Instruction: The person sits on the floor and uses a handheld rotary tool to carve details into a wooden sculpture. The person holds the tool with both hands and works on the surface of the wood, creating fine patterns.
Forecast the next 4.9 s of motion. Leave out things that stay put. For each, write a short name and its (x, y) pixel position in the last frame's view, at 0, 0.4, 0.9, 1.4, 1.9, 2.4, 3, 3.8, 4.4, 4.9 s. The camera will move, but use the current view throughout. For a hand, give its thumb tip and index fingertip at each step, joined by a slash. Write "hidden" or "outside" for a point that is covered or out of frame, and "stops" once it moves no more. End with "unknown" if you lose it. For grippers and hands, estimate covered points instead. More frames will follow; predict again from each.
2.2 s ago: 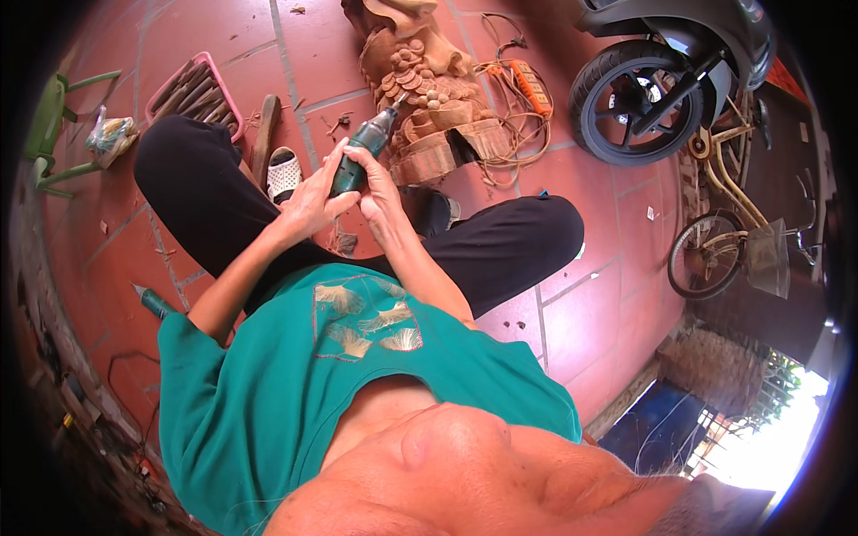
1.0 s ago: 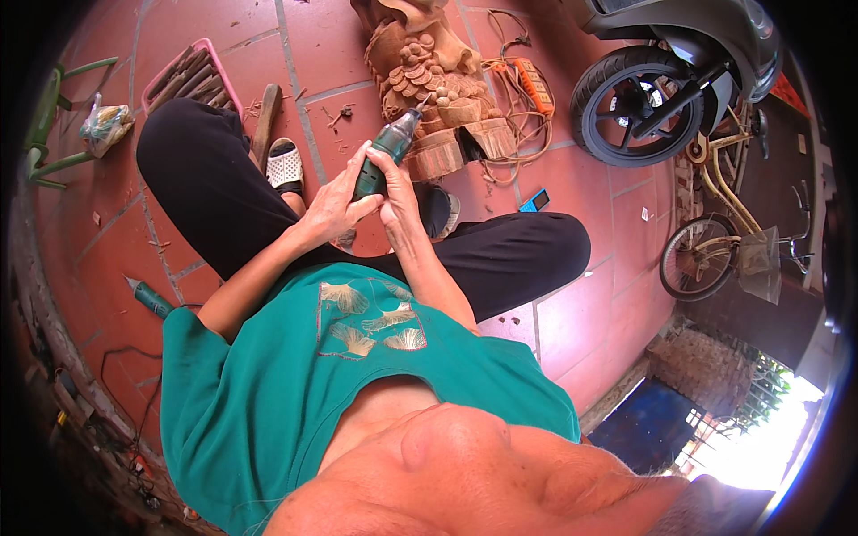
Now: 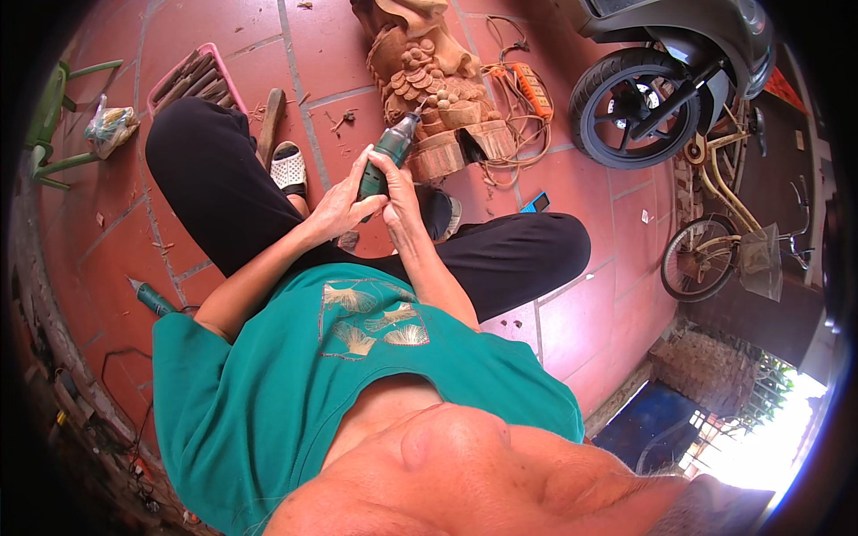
left hand: (381, 199)/(367, 145) (383, 202)/(370, 145) (380, 201)/(367, 145) (380, 203)/(369, 148) (376, 201)/(365, 145) (376, 202)/(365, 145) (371, 205)/(365, 147) (365, 202)/(360, 144) stops

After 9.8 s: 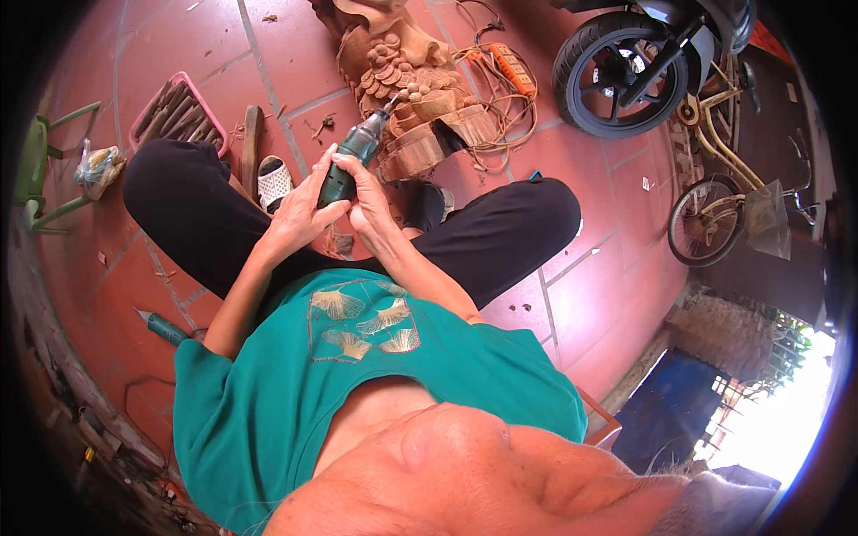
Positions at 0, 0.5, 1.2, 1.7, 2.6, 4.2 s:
green rotary carving tool: (351, 153) (347, 135) (365, 68) (366, 53) (366, 76) (361, 87)
left hand: (344, 205)/(331, 145) (328, 189)/(338, 107) (309, 112)/(370, 39) (324, 87)/(380, 33) (325, 103)/(378, 56) (318, 121)/(367, 62)
right hand: (337, 160)/(334, 154) (346, 132)/(330, 121) (366, 65)/(335, 48) (365, 47)/(343, 37) (375, 66)/(348, 54) (356, 83)/(336, 77)

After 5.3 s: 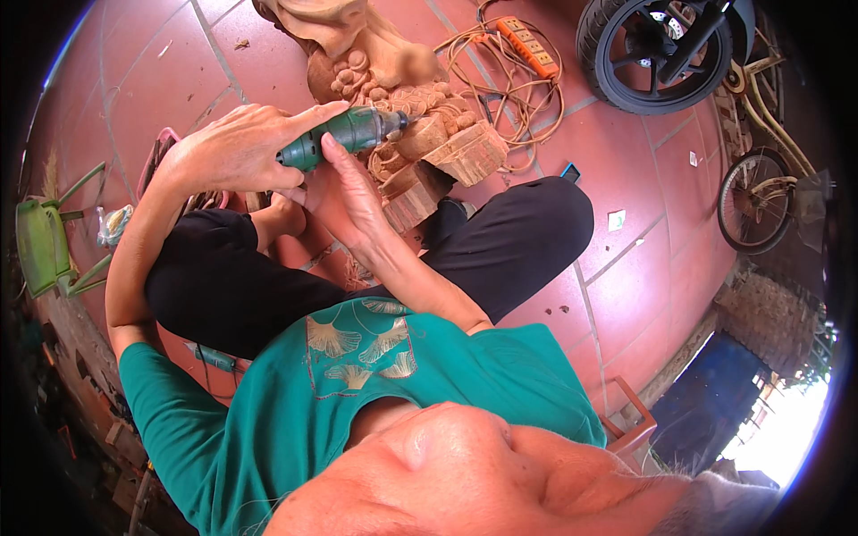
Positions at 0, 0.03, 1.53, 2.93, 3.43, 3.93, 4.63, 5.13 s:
green rotary carving tool: (335, 137) (335, 136) (330, 138) (327, 140) (325, 140) (318, 149) (331, 161) (339, 167)
left hand: (291, 182)/(335, 100) (289, 180)/(337, 99) (291, 185)/(333, 102) (296, 196)/(323, 108) (294, 189)/(330, 107) (290, 204)/(315, 116) (303, 209)/(320, 132) (309, 214)/(325, 142)

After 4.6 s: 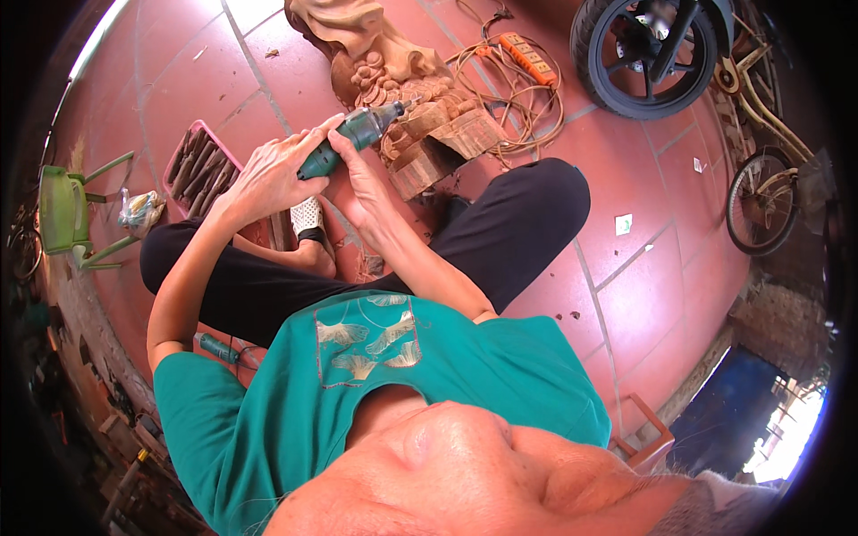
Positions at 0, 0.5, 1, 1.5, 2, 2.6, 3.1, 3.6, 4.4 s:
left hand: (318, 180)/(338, 111) (322, 187)/(342, 121) (326, 182)/(346, 117) (324, 182)/(347, 115) (327, 189)/(343, 122) (328, 193)/(344, 126) (328, 194)/(343, 129) (329, 194)/(340, 132) (330, 195)/(337, 135)
right hand: (331, 135)/(322, 128) (344, 139)/(331, 132) (346, 136)/(333, 131) (347, 133)/(333, 130) (343, 137)/(333, 132) (343, 143)/(335, 139) (341, 145)/(333, 141) stops

